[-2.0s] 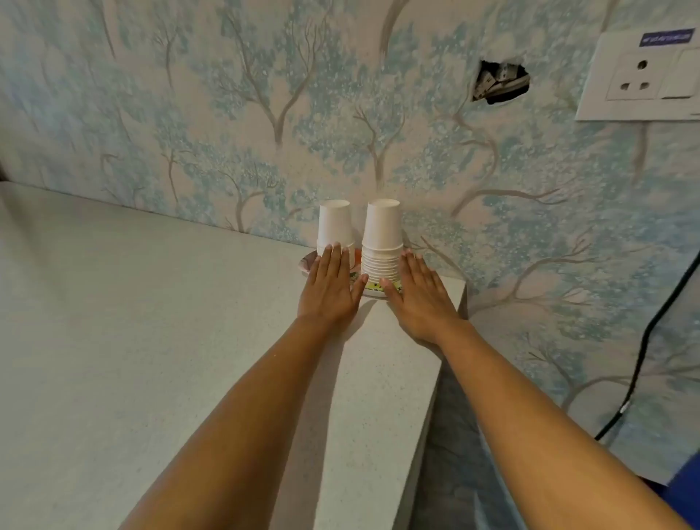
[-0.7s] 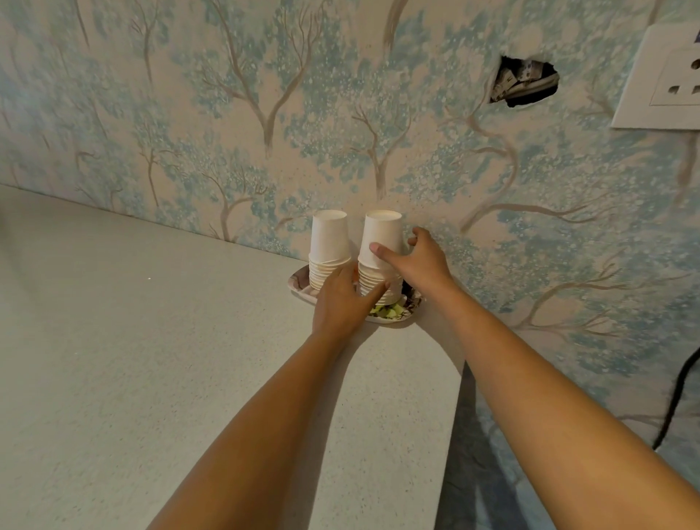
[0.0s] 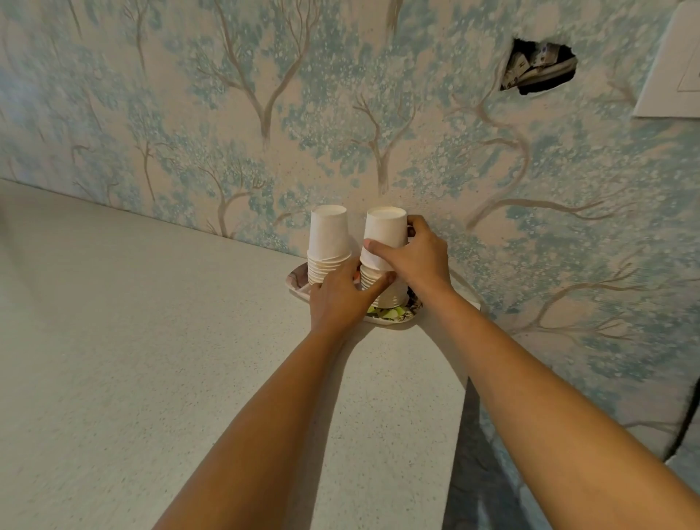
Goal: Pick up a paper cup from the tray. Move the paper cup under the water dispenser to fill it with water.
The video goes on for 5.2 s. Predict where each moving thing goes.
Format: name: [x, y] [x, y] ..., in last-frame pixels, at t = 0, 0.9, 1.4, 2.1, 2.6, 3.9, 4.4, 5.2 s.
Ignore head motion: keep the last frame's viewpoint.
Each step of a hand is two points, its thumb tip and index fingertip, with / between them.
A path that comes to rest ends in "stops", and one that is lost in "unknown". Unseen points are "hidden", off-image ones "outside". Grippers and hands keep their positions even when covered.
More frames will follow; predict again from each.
white paper cup: [384, 238] [376, 238] [374, 234] [448, 205] [460, 252] hidden hidden hidden
left hand: [394, 269]/[377, 259] [385, 275]/[372, 265] [391, 271]/[373, 259] [383, 266]/[362, 251] [488, 270]/[449, 224] unknown
right hand: [364, 240]/[396, 224] [365, 266]/[364, 228] [369, 261]/[364, 214] [463, 172]/[454, 200] [497, 211]/[459, 243] unknown

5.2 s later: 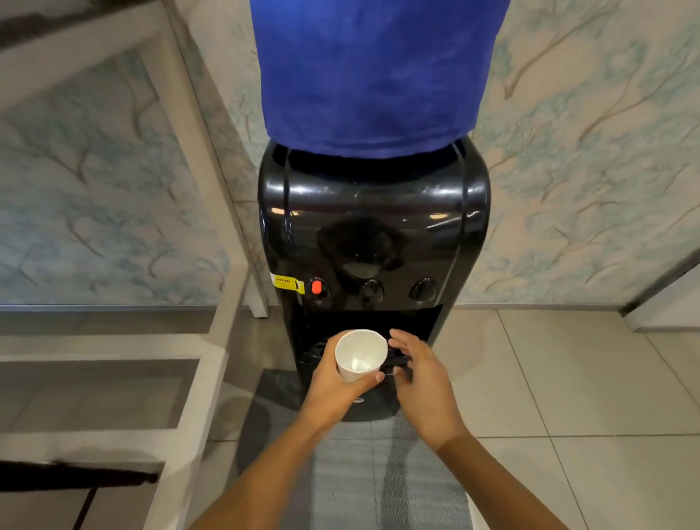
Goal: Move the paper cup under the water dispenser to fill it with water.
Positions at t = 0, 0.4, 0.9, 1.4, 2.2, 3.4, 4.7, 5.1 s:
white paper cup: [361, 356] [360, 346] [362, 328] [358, 325] stops
left hand: [385, 379]/[361, 335] [379, 360]/[361, 327] [381, 336]/[364, 317] [381, 332]/[363, 314] [383, 326]/[367, 310] [388, 324]/[368, 305] [389, 319]/[373, 301] [390, 323]/[372, 314]
right hand: [399, 369]/[390, 329] [366, 341]/[375, 291] [366, 336]/[374, 287] [373, 330]/[376, 281] [375, 328]/[376, 279] [375, 329]/[375, 278] [375, 328]/[375, 279] [372, 351]/[375, 296]

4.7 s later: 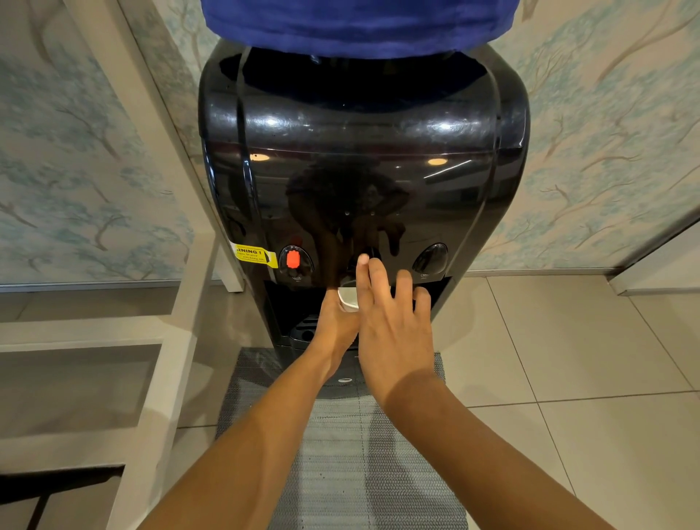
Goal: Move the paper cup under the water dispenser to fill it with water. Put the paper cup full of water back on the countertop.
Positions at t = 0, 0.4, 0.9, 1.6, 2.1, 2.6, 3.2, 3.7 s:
white paper cup: [348, 299] [351, 300] [352, 316] [262, 342] outside hidden hidden hidden
left hand: [388, 296]/[366, 274] [388, 301]/[365, 290] [376, 336]/[353, 295] [295, 363]/[253, 311] outside unknown
right hand: [372, 310]/[372, 246] [368, 337]/[371, 268] [372, 361]/[398, 318] [258, 385]/[271, 305] outside unknown

